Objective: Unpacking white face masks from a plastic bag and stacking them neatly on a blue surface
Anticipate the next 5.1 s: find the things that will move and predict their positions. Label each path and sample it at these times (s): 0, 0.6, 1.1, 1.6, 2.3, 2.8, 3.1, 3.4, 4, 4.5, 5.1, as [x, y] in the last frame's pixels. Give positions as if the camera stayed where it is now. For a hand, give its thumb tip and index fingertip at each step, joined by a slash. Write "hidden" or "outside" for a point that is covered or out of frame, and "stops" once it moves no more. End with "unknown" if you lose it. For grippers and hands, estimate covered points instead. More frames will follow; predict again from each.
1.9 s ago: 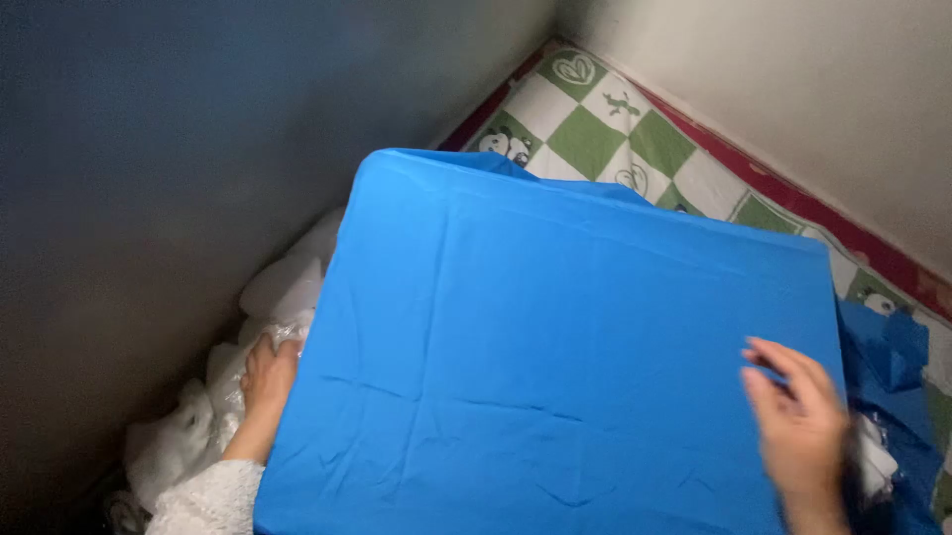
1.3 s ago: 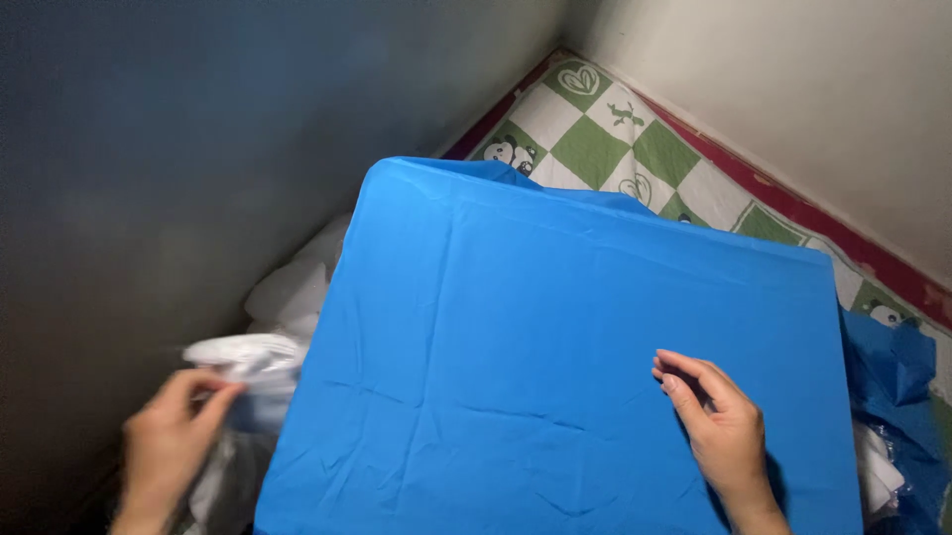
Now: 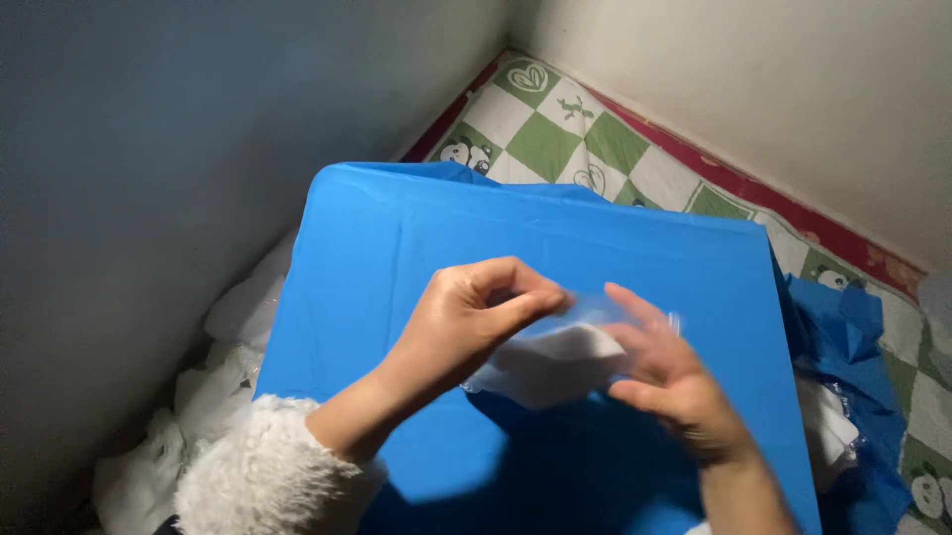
clear plastic bag: [547, 345] [417, 237] [426, 236] [407, 236] stops
bundle of white face masks: [553, 367] [692, 312] [737, 287] [736, 297] stops
white face mask: hidden hidden hidden hidden hidden hidden [757, 285] [762, 288] [599, 305] [570, 306] [573, 308]
left hand: [550, 302]/[558, 304] [376, 150]/[374, 165] [453, 237]/[431, 195] [502, 363]/[517, 358] [462, 325]/[459, 286] [485, 353]/[503, 343] [486, 355]/[504, 345] [492, 354]/[508, 346] [509, 319]/[519, 290] [496, 311]/[509, 300] [498, 298]/[499, 294]
right hand: [622, 394]/[602, 322] [726, 321]/[720, 287] [758, 294]/[786, 269] [760, 296]/[789, 282] [766, 300]/[792, 290] [767, 299]/[800, 285] [771, 299]/[798, 296] [794, 297]/[813, 292] [629, 308]/[649, 276] [594, 315]/[598, 301] [771, 321]/[830, 303]

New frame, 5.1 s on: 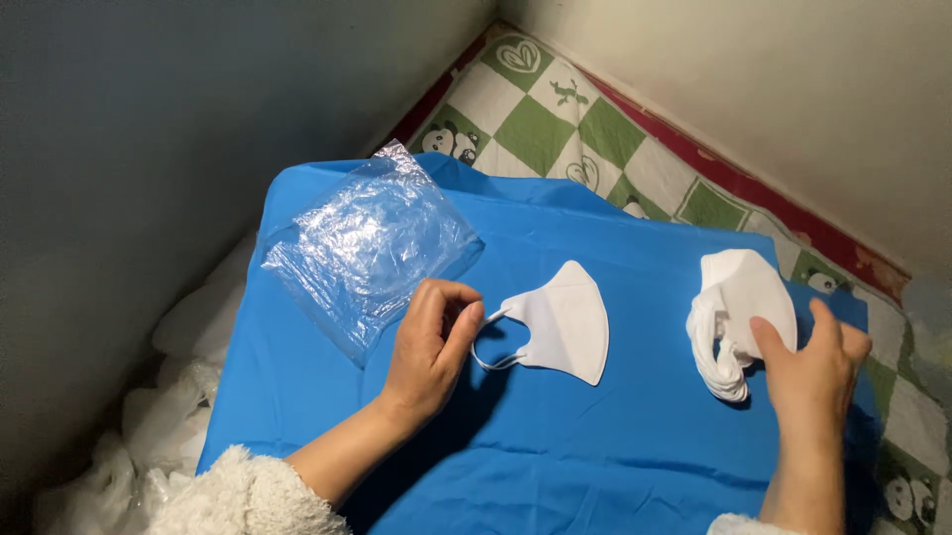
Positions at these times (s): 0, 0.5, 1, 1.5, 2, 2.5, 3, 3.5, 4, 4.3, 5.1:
white face mask: hidden hidden hidden hidden hidden hidden hidden [745, 296] [731, 323] [595, 328] [573, 319]
left hand: [479, 311]/[480, 304] [478, 313]/[480, 301] [480, 314]/[478, 301] [480, 314]/[481, 299] [481, 315]/[480, 298] [483, 316]/[482, 299] [482, 317]/[482, 299] [482, 320]/[480, 299] [488, 328]/[490, 311] [529, 393]/[524, 293] [486, 331]/[500, 307]
right hand: [757, 327]/[815, 307] [763, 325]/[809, 310] [787, 326]/[808, 299] [759, 319]/[813, 297] [749, 323]/[802, 298] [752, 323]/[808, 296] [751, 322]/[807, 303] [748, 326]/[779, 319] [757, 348]/[800, 325] [612, 367]/[624, 317] [616, 329]/[616, 295]

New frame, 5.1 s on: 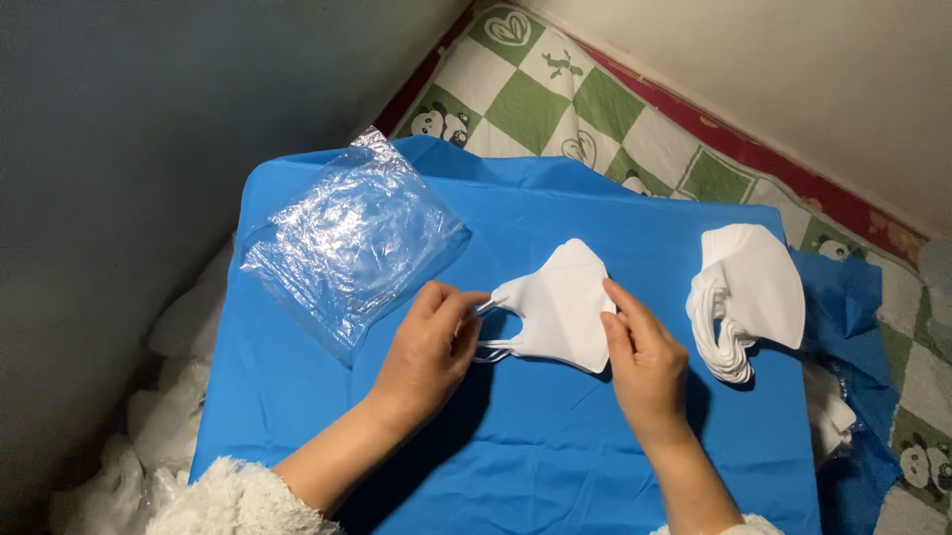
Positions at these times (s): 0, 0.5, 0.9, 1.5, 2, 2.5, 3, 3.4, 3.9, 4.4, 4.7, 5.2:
white face mask: hidden hidden hidden [753, 278] [760, 278] [573, 302] [557, 304] stops
left hand: [475, 322]/[488, 297] [471, 317]/[479, 295] [473, 311]/[473, 287] [470, 310]/[471, 289] [482, 319]/[484, 296] [472, 307]/[475, 273] [470, 310]/[487, 293] [469, 312]/[480, 292] [471, 305]/[468, 278] stops
right hand: [608, 314]/[607, 280] [597, 315]/[592, 295] [768, 309]/[820, 291] [749, 310]/[797, 292] [795, 316]/[811, 311] [614, 338]/[631, 285] [594, 328]/[594, 298] [587, 329]/[585, 299] [748, 303]/[777, 279] [741, 309]/[791, 284] [739, 309]/[792, 283] [780, 305]/[793, 302]

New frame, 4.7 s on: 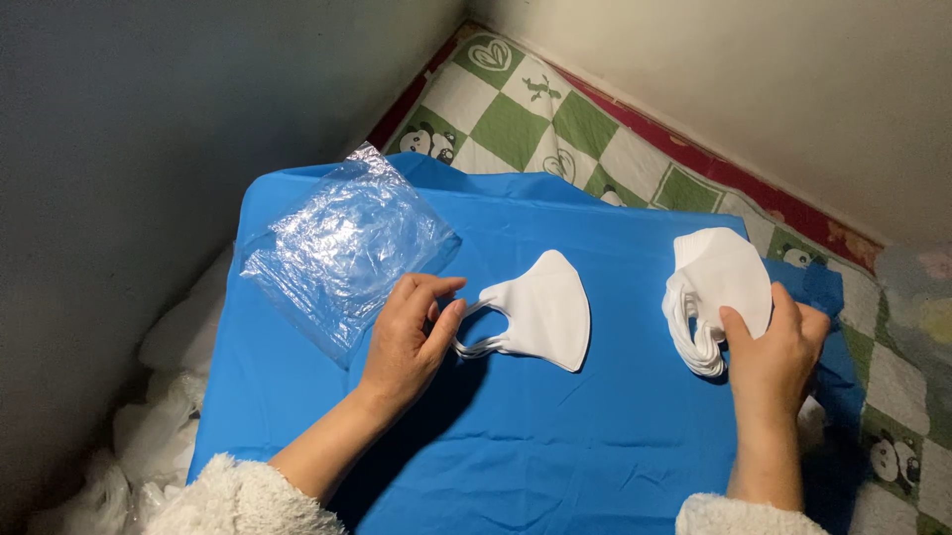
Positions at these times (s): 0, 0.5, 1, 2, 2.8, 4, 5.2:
white face mask: [729, 279] [730, 281] [567, 323] [544, 312] [545, 303] [545, 303] hidden
white face mask: hidden hidden hidden hidden hidden [615, 328] [545, 311]
left hand: [461, 307]/[463, 288] [461, 308]/[463, 287] [521, 378]/[493, 274] [477, 319]/[481, 295] [473, 309]/[474, 287] [506, 371]/[488, 274] [469, 307]/[479, 299]
right hand: [726, 314]/[775, 288] [764, 309]/[776, 306] [617, 357]/[622, 333] [584, 328]/[582, 299] [727, 310]/[778, 283] [684, 337]/[702, 311] [585, 314]/[575, 292]

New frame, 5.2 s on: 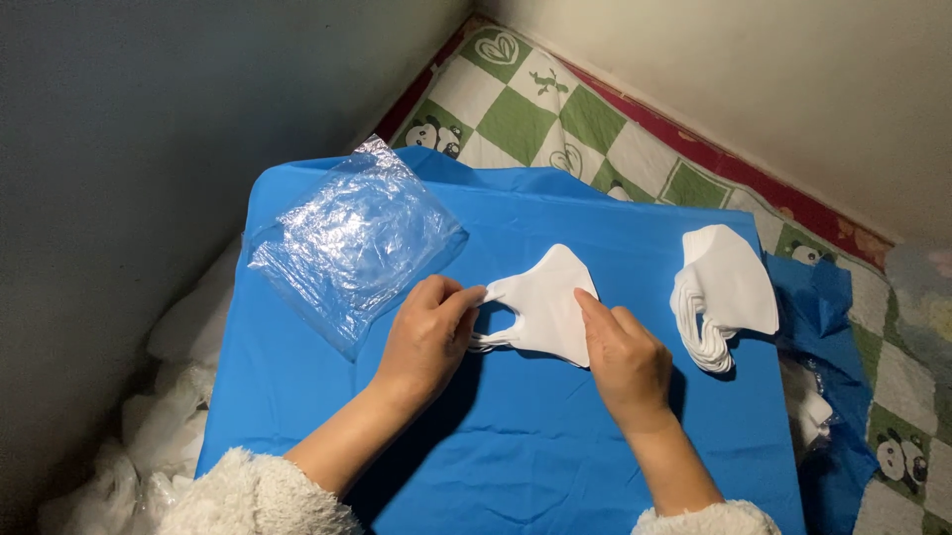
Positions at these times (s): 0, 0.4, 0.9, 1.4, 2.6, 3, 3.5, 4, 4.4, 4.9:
white face mask: hidden hidden [732, 277] [736, 276] [558, 305] stops
white face mask: hidden hidden hidden hidden hidden hidden hidden [736, 275] [733, 275] [687, 297]
left hand: [472, 302]/[482, 294] [479, 307]/[473, 276] [473, 304]/[476, 283] [476, 306]/[478, 282] [479, 308]/[490, 293] [474, 309]/[486, 294] [490, 317]/[480, 284] [490, 320]/[482, 289] [489, 318]/[479, 284] [494, 323]/[492, 280]
right hand: [589, 309]/[579, 288] [720, 301]/[740, 273] [731, 312]/[778, 285] [779, 301]/[790, 293] [593, 326]/[601, 289] [587, 328]/[584, 297] [722, 308]/[740, 274] [730, 308]/[779, 279] [729, 310]/[781, 274] [735, 323]/[748, 302]

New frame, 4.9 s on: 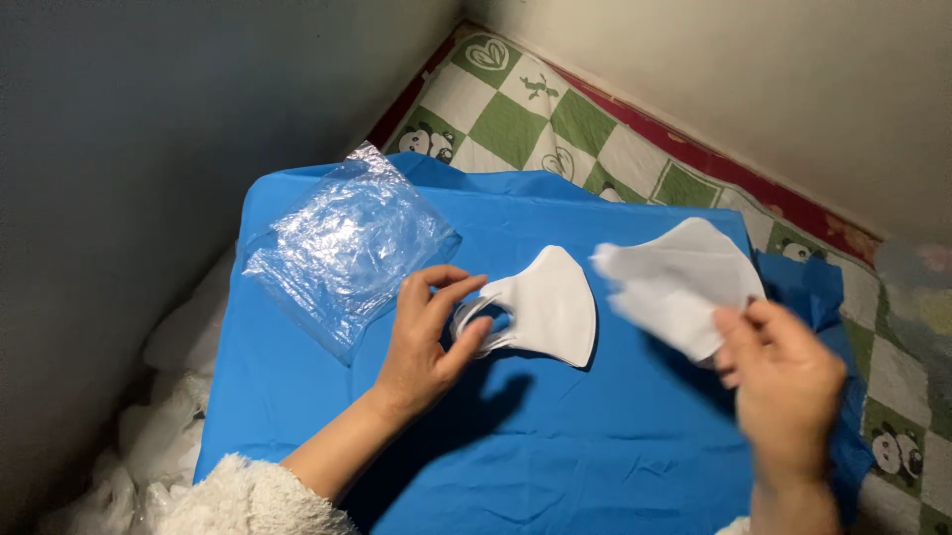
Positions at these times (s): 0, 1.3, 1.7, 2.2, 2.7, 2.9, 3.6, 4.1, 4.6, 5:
white face mask: [677, 294] [548, 305] [551, 306] [551, 306] [551, 306] [551, 306] hidden hidden hidden hidden
white face mask: hidden hidden hidden hidden [725, 276] [727, 273] [571, 302] [553, 303] stops
left hand: [487, 323]/[484, 280] [471, 308]/[485, 294] [487, 315]/[479, 283] [484, 316]/[474, 281] [478, 305]/[472, 280] [478, 308]/[472, 277] [479, 304]/[482, 274] [481, 312]/[485, 287] [468, 310]/[489, 294] [481, 304]/[477, 272]
right hand: [725, 319]/[737, 299] [586, 326]/[581, 296] [612, 323]/[618, 295] [716, 306]/[765, 268] [751, 298]/[767, 280] [776, 291]/[782, 277] [612, 324]/[632, 277] [588, 322]/[587, 288] [589, 321]/[577, 296] [687, 297]/[689, 280]

